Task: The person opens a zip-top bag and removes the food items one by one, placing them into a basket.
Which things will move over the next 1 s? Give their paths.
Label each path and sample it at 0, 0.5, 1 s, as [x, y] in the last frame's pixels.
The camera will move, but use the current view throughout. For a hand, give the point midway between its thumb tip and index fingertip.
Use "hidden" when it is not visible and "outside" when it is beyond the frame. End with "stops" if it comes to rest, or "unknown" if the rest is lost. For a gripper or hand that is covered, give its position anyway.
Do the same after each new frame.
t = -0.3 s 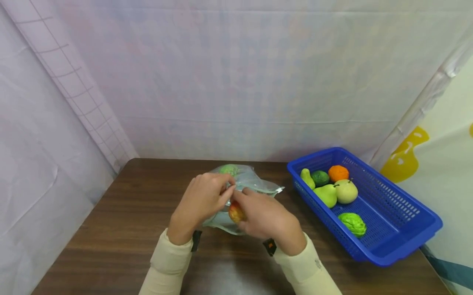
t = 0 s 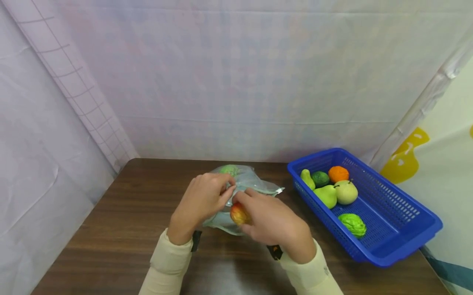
red-yellow peach: [239, 214] [247, 212] [255, 205]
right hand: [236, 215] [241, 213] [248, 207]

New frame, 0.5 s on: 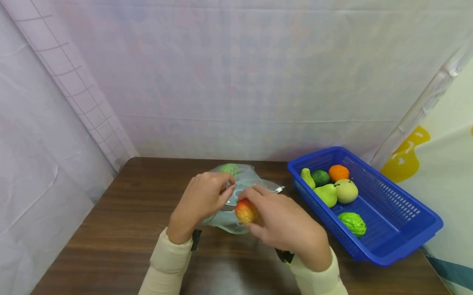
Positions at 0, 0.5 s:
red-yellow peach: [247, 211] [254, 204]

